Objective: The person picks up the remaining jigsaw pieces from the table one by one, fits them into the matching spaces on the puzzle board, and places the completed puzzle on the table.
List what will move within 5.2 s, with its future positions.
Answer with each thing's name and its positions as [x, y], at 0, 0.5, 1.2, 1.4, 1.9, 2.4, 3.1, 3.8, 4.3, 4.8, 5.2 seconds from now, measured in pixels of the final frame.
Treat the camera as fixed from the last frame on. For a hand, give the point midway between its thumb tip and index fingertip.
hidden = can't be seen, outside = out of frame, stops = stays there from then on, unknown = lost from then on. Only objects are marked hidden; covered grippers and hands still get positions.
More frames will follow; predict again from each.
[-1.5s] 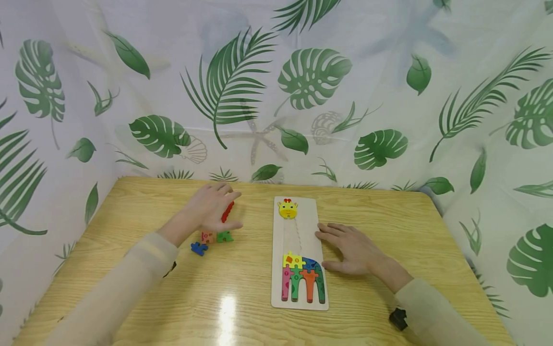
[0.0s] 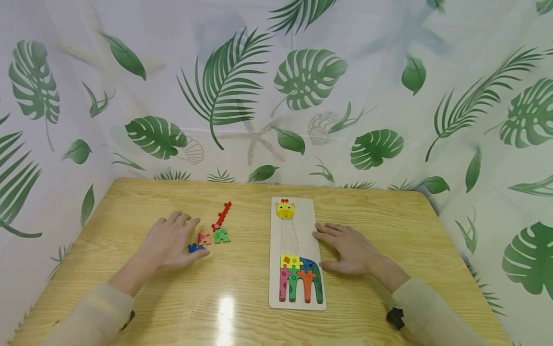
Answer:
small blue jigsaw piece: [195, 248] [195, 248] [195, 248] [195, 248] [195, 248] [197, 249] [196, 250] [203, 249] [211, 248] [219, 248] [231, 244]
left hand: [218, 229] [213, 237] [211, 246] [210, 245] [210, 245] [210, 244] [210, 244] [217, 243] [225, 240] [233, 239] [243, 237]

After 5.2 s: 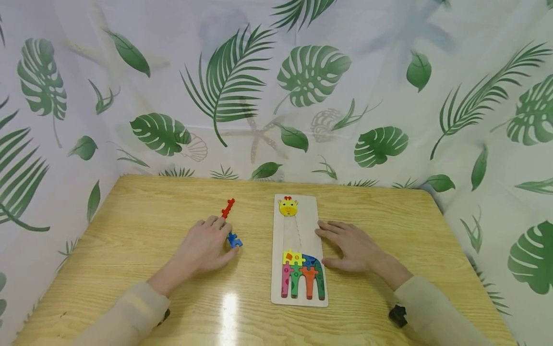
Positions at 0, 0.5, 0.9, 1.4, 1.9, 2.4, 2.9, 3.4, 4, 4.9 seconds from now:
small blue jigsaw piece: [234, 240] [248, 238] [258, 236] [266, 235] [271, 234] [276, 231] [282, 230] [285, 229] [287, 225] [290, 222]
left hand: [246, 234] [258, 231] [268, 230] [275, 230] [279, 229] [284, 226] [290, 224] [293, 224] [294, 220] [297, 218]

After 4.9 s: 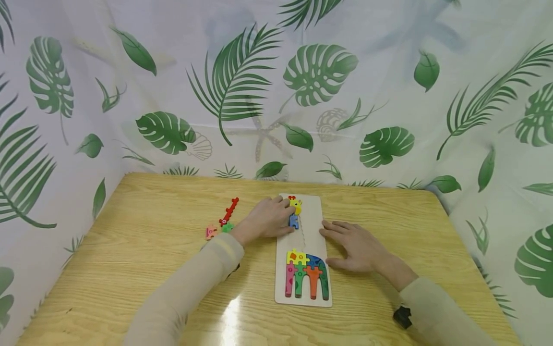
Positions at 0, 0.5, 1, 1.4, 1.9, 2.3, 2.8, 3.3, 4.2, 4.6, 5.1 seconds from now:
left hand: [300, 217] [300, 216] [301, 216] [300, 215] [299, 215] [299, 216] [299, 215] [299, 215] [291, 216] [285, 217] [276, 218]

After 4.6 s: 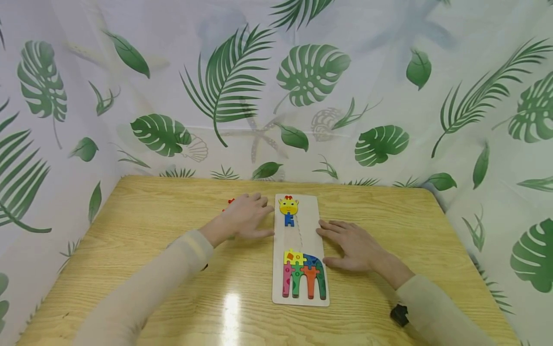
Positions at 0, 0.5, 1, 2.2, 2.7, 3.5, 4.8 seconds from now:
left hand: [282, 217] [273, 218] [263, 220] [238, 223] [230, 225] [225, 228] [223, 229]

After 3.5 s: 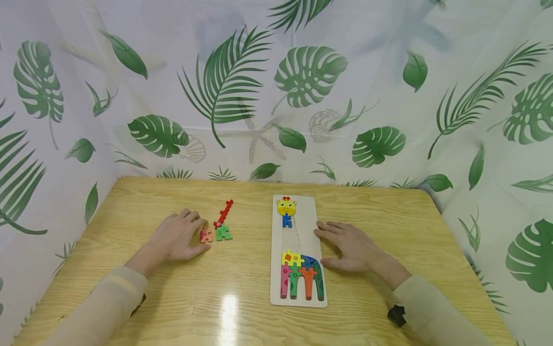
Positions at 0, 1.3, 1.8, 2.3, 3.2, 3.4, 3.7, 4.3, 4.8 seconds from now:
small pink jigsaw piece: [206, 235] [206, 236] [207, 235] [208, 232] [217, 229] [219, 229] [223, 230] [237, 231] [245, 231]
left hand: [223, 229] [221, 230] [221, 229] [221, 226] [230, 224] [233, 225] [238, 225] [249, 225] [256, 225]

